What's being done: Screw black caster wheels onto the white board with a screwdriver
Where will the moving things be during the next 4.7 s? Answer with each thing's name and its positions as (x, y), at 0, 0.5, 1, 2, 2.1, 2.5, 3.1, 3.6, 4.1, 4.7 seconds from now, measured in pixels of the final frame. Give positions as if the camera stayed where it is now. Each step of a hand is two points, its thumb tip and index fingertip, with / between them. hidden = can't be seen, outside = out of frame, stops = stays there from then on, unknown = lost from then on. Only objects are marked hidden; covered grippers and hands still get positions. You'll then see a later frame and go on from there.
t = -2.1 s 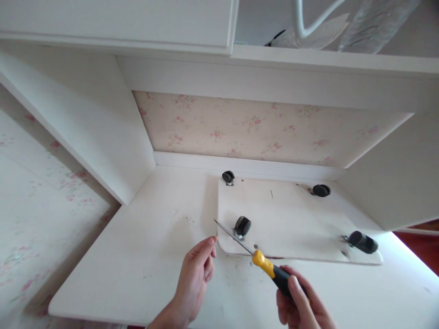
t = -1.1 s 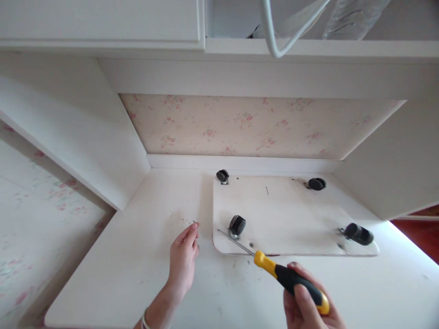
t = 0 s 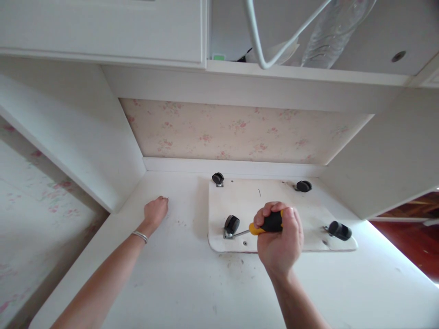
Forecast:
yellow and black screwdriver: (262, 226) (248, 220) (243, 216) (248, 205) (249, 206) (248, 210) (246, 210) (250, 211) (251, 211) (246, 209)
left hand: (169, 207)/(166, 203) (172, 202)/(174, 206) (210, 235)/(215, 231) (244, 217)/(247, 201) (248, 218)/(254, 204) (245, 224)/(244, 219) (246, 224)/(249, 216) (247, 227)/(253, 222) (244, 228)/(248, 229) (245, 224)/(248, 216)
right hand: (286, 208)/(275, 215) (261, 203)/(247, 213) (246, 201)/(238, 205) (235, 204)/(245, 194) (237, 206)/(245, 193) (242, 215)/(244, 190) (253, 213)/(248, 198) (252, 214)/(244, 195) (245, 215)/(235, 191) (250, 211)/(241, 197)

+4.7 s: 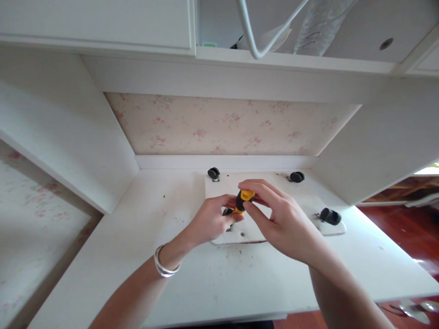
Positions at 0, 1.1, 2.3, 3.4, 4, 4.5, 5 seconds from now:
yellow and black screwdriver: (242, 201) (237, 202) (241, 202) (237, 201) (239, 201) (251, 207) (251, 209)
left hand: (242, 216)/(245, 208) (244, 220)/(243, 212) (243, 219)/(238, 216) (244, 218)/(238, 215) (246, 217)/(242, 210) (250, 224)/(251, 223) (246, 219)/(242, 205)
right hand: (247, 202)/(237, 189) (239, 204)/(236, 188) (239, 202)/(230, 185) (238, 206)/(229, 183) (241, 201)/(234, 186) (247, 204)/(242, 185) (253, 212)/(243, 199)

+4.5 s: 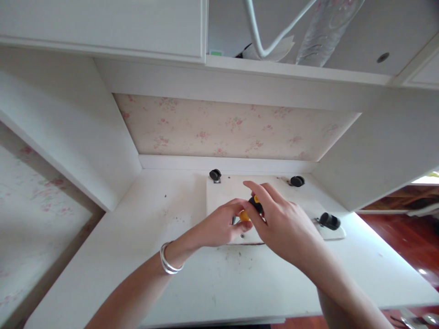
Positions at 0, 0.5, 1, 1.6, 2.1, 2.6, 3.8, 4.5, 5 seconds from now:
yellow and black screwdriver: (252, 207) (252, 208) (260, 217) (273, 234) (293, 247) (297, 249) (307, 240) (281, 218) (235, 187)
small dark screw: hidden hidden hidden (228, 232) (238, 237) (240, 238) hidden (158, 198) (158, 198)
left hand: (251, 224)/(252, 223) (247, 219)/(243, 205) (217, 239)/(219, 241) (223, 254)/(226, 257) (225, 249)/(230, 251) (227, 239)/(239, 231) (180, 219)/(182, 218) (157, 201)/(158, 197) (203, 238)/(201, 233)
right hand: (249, 203)/(244, 186) (254, 211)/(245, 199) (261, 218)/(264, 204) (281, 244)/(280, 232) (307, 257)/(311, 248) (309, 258)/(313, 247) (325, 238)/(329, 232) (300, 206)/(297, 200) (242, 178)/(243, 172)

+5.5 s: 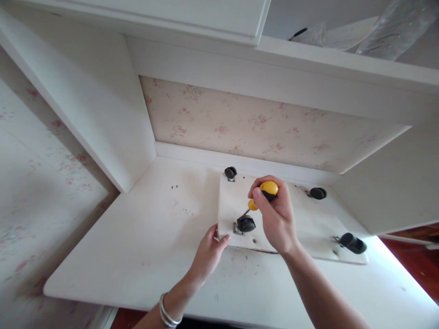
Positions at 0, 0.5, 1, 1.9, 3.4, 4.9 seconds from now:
yellow and black screwdriver: (259, 197) (247, 200) (241, 199) hidden (241, 210) (236, 205)
right hand: (257, 190)/(260, 184) (246, 190)/(247, 186) (238, 193)/(236, 188) unknown

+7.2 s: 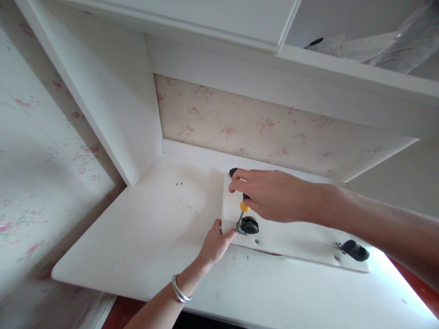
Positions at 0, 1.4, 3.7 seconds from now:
left hand: (234, 230)/(230, 226) (234, 230)/(230, 225) (223, 206)/(221, 211)

